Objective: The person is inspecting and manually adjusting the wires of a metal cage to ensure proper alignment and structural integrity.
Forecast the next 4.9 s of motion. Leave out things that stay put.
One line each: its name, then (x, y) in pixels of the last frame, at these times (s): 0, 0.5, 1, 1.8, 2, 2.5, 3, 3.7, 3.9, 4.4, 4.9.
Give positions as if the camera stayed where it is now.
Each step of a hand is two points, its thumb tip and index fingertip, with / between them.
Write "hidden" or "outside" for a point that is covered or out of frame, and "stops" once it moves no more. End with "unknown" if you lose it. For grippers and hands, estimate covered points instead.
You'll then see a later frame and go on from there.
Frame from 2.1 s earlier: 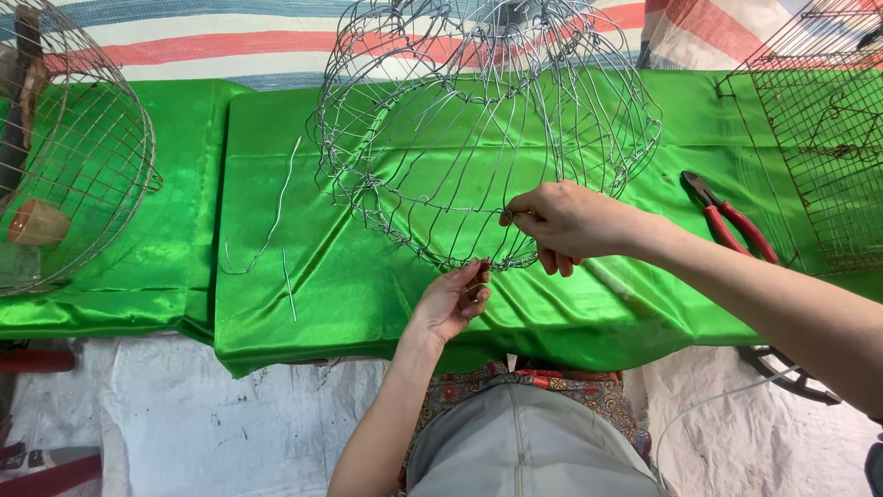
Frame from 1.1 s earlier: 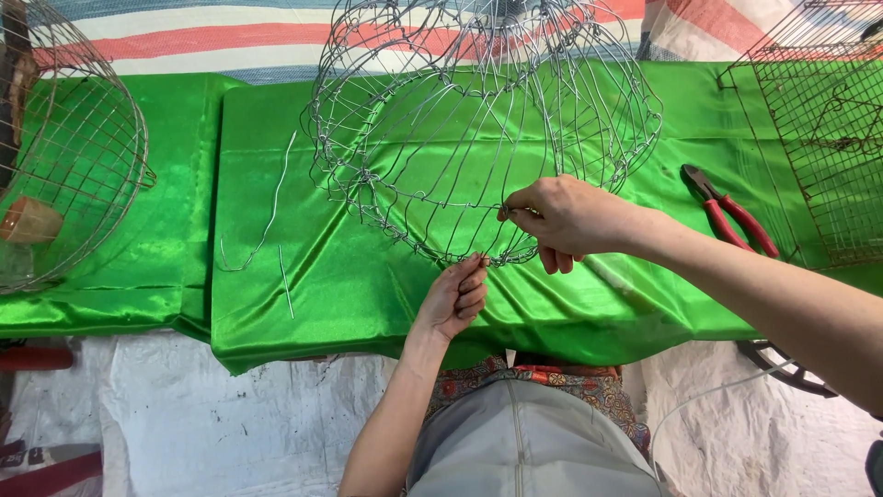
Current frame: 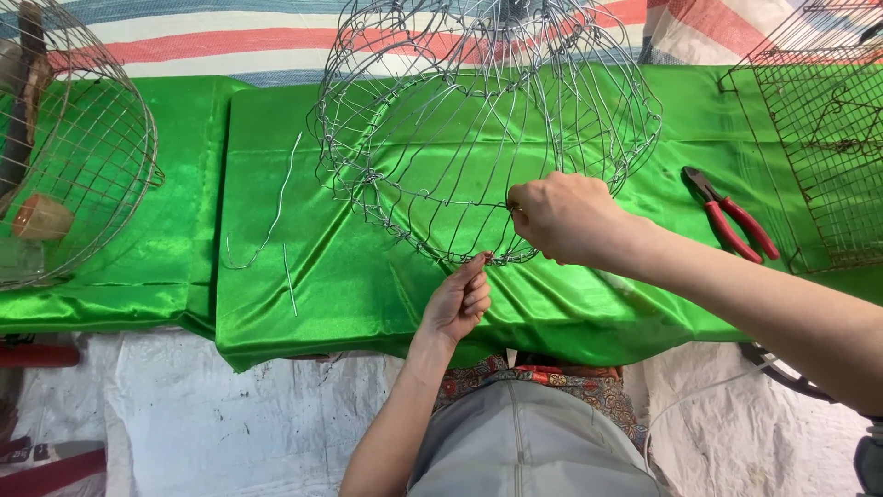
left hand: (481, 261)/(491, 256) (480, 258)/(487, 255) (478, 259)/(486, 256) (477, 263)/(485, 255) (470, 266)/(484, 256) (448, 262)/(483, 256) (455, 261)/(484, 253) (458, 261)/(481, 254) (458, 260)/(480, 252) (453, 259)/(479, 253) (462, 274)/(480, 257)
right hand: (521, 211)/(528, 224) (521, 215)/(503, 225) (516, 215)/(516, 232) (510, 216)/(512, 235) (512, 218)/(514, 235) (510, 216)/(517, 236) (510, 218)/(515, 237) (507, 215)/(521, 236) (503, 215)/(523, 237) (502, 218)/(510, 231) (510, 217)/(513, 225)

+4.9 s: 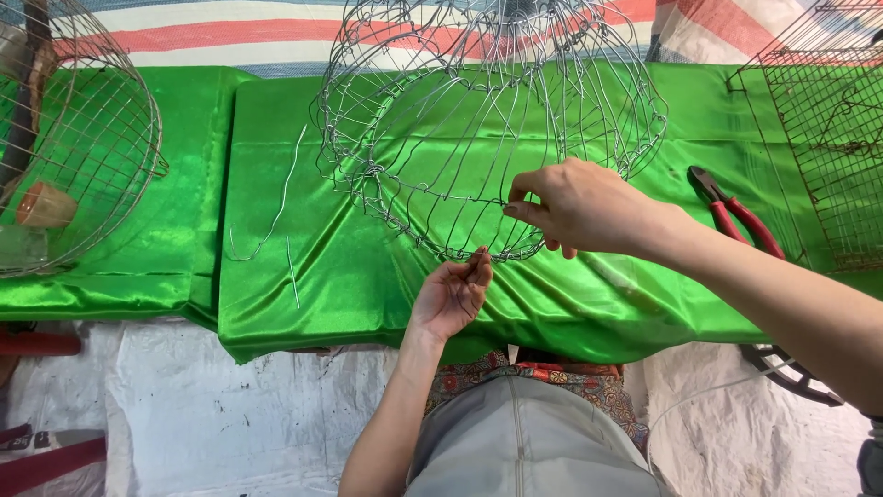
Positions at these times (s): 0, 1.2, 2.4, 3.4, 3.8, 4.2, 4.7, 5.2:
left hand: (464, 269)/(483, 252) (480, 260)/(487, 249) (481, 260)/(483, 256) (485, 266)/(485, 251) (491, 264)/(489, 258) (484, 261)/(486, 257) stops
right hand: (514, 211)/(517, 219) (528, 277)/(531, 282) (558, 270)/(552, 272) (505, 282)/(501, 261) (507, 280)/(500, 261) stops

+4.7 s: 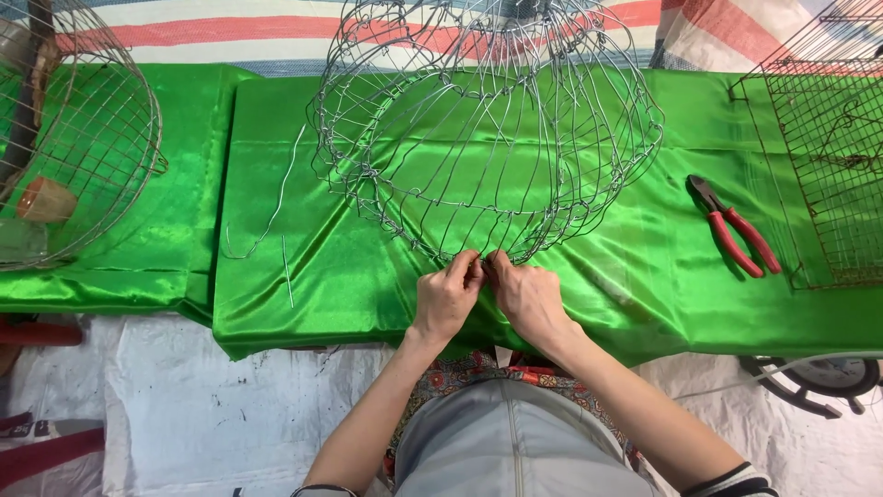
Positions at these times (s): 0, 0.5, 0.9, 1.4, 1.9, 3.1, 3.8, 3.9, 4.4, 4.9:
right hand: (501, 281)/(496, 266) (501, 277)/(495, 266) (493, 270)/(495, 269) (489, 277)/(492, 261) (517, 203)/(519, 212) (494, 211)/(507, 209) (505, 211)/(504, 213) stops

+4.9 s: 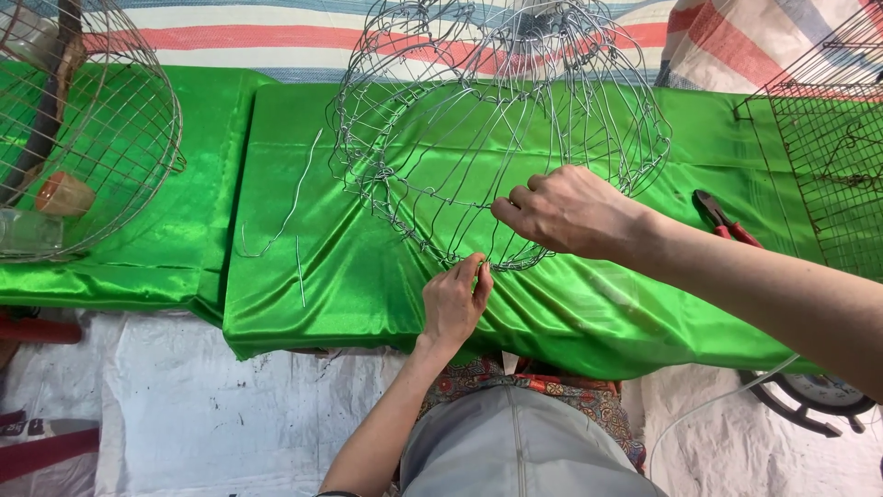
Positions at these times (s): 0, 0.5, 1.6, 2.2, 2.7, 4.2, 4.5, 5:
left hand: (487, 267)/(484, 259) (484, 268)/(480, 257) (478, 265)/(482, 253) (490, 264)/(495, 257) (492, 264)/(496, 256) (493, 270)/(494, 252) (497, 278)/(497, 268) (502, 265)/(508, 257)
right hand: (523, 218)/(529, 218) (522, 245)/(521, 245) (497, 276)/(499, 265) (515, 278)/(520, 267) (515, 278)/(517, 265) (532, 230)/(528, 212) (561, 271)/(554, 253) (515, 273)/(514, 260)

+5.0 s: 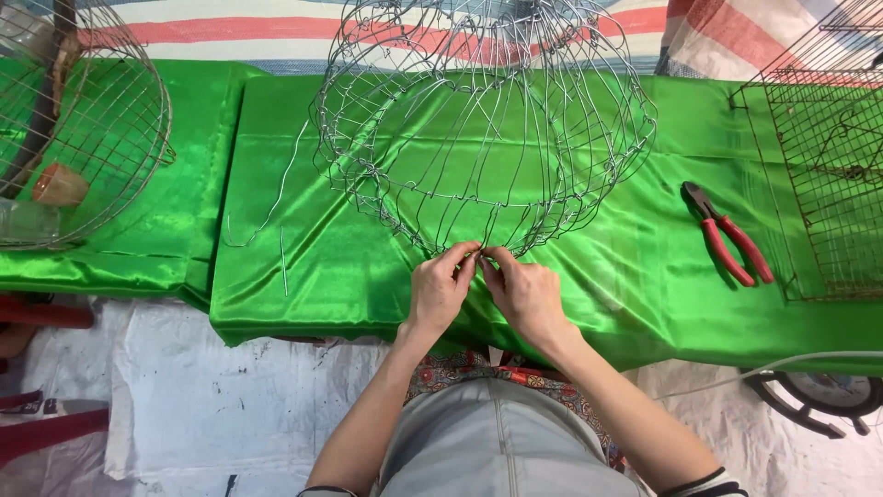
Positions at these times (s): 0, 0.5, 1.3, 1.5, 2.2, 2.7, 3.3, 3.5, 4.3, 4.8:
left hand: (474, 257)/(480, 249) (477, 255)/(478, 251) (445, 267)/(444, 259) (447, 264)/(445, 252) (452, 266)/(449, 251) (451, 264)/(450, 245) (462, 275)/(462, 268) (452, 271)/(450, 266) (426, 256)/(422, 254) (420, 204)/(403, 182)

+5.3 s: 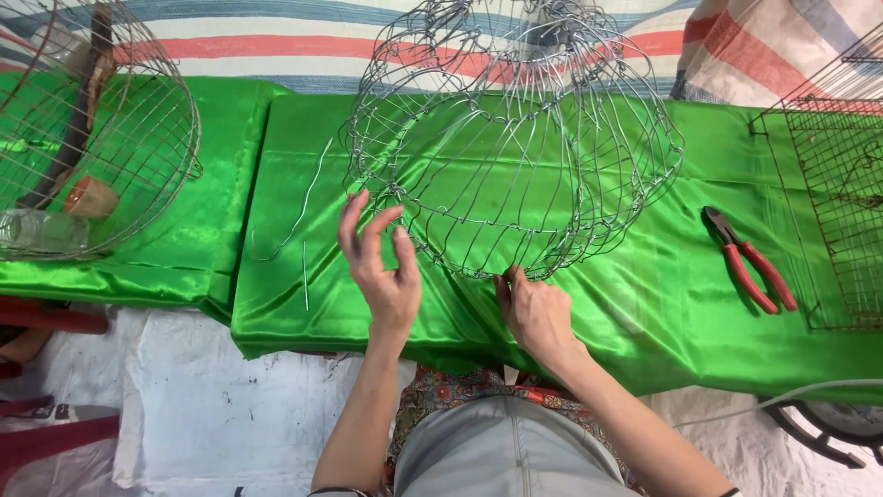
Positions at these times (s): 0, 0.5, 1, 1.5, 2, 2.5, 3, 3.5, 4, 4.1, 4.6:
left hand: (398, 226)/(401, 210) (447, 210)/(428, 197) (436, 208)/(429, 205) (437, 208)/(428, 196) (465, 217)/(438, 202) (451, 209)/(434, 195) (505, 229)/(466, 191) (488, 218)/(455, 184) (487, 223)/(445, 181) (462, 256)/(432, 239) (470, 272)/(457, 250)

